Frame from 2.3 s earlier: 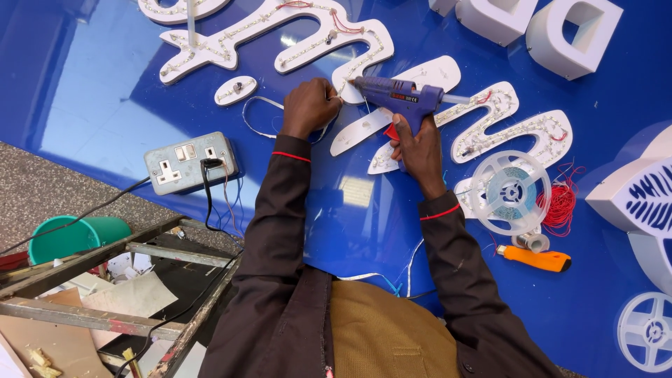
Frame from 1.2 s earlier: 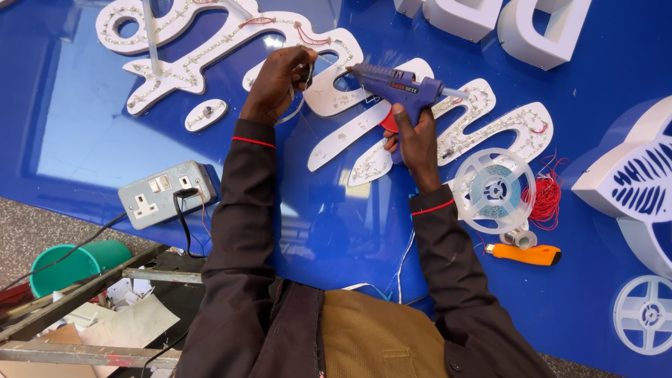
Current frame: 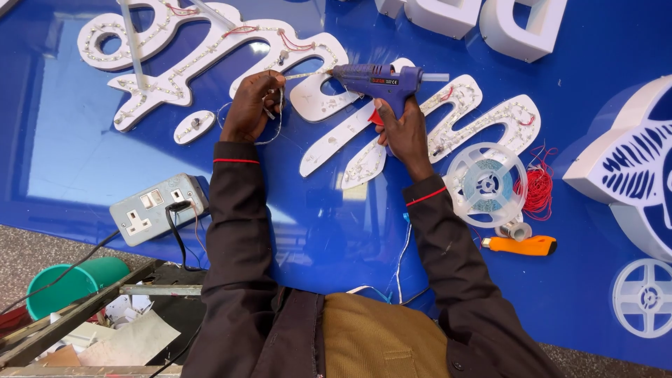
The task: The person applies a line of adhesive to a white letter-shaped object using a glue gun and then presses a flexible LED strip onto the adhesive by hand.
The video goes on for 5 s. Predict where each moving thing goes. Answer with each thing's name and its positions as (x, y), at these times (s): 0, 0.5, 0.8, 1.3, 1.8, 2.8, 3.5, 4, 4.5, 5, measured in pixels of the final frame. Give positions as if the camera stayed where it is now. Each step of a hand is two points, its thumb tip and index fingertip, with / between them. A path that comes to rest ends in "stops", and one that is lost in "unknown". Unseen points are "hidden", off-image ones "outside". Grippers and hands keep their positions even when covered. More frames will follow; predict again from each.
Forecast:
blue hot glue gun: (383, 83) (399, 81) (398, 81) (398, 81) (396, 82) (401, 81) (404, 82) (419, 100) (431, 131) (372, 152)
flexible white LED strip: (278, 121) (289, 109) (269, 102) (270, 104) (168, 142) (232, 170) (249, 157) (241, 164) (250, 165) (287, 169)
left hand: (282, 77)/(281, 86) (296, 66)/(295, 76) (270, 65)/(264, 82) (252, 79)/(258, 77) (42, 133)/(39, 132) (308, 159)/(262, 111) (279, 159)/(285, 155) (241, 166)/(259, 176) (246, 175)/(258, 167) (273, 187)/(292, 181)
right hand: (377, 99)/(383, 98) (394, 95)/(392, 97) (394, 94)/(391, 97) (392, 95)/(392, 94) (392, 97)/(390, 99) (396, 98)/(391, 97) (404, 101)/(397, 106) (419, 127)/(409, 127) (366, 176)/(389, 154) (320, 202)/(334, 189)

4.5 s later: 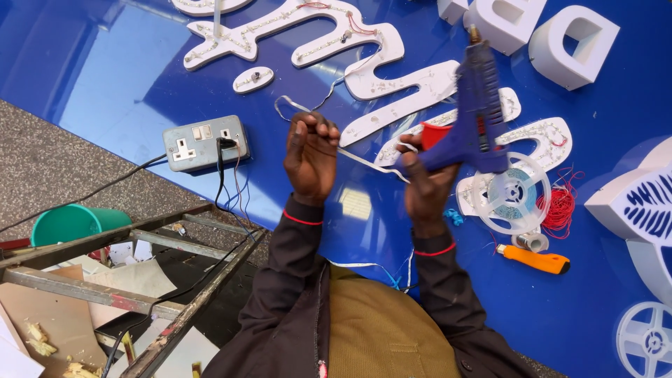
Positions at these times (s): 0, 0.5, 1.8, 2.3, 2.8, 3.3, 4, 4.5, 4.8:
blue hot glue gun: (478, 118) (418, 129) (479, 201) (492, 185) stops
flexible white LED strip: (307, 113) (342, 121) (334, 113) (358, 129) (340, 128) (343, 132) (332, 139) (335, 129) (337, 134)
left hand: (299, 124)/(311, 119) (323, 137)/(341, 136) (311, 119)/(322, 121) (371, 145)/(388, 149) (328, 137)/(350, 141) (292, 92)/(297, 92) (369, 35)/(378, 32) (361, 32)/(371, 25) (362, 29)/(371, 23)
right hand: (407, 150)/(433, 133) (358, 166)/(375, 156) (465, 234)/(504, 207) (386, 194)/(394, 179) (364, 187)/(375, 170) (408, 210)/(397, 181) (409, 85)/(410, 77) (381, 41)/(382, 30) (385, 37)/(382, 34)

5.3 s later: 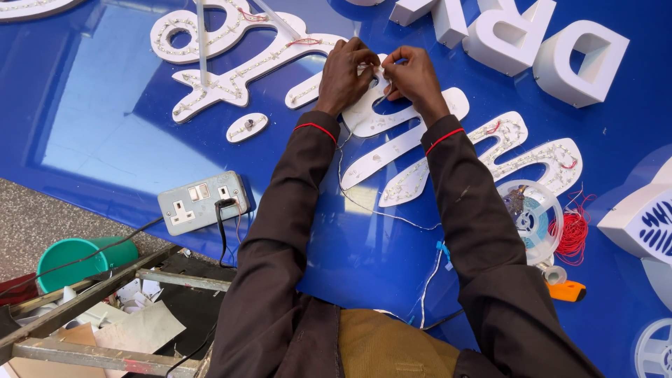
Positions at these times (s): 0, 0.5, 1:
left hand: (371, 65)/(378, 66) (372, 67)/(378, 67) (360, 76)/(373, 73)
right hand: (383, 66)/(382, 64) (389, 72)/(386, 73) (389, 82)/(381, 72)

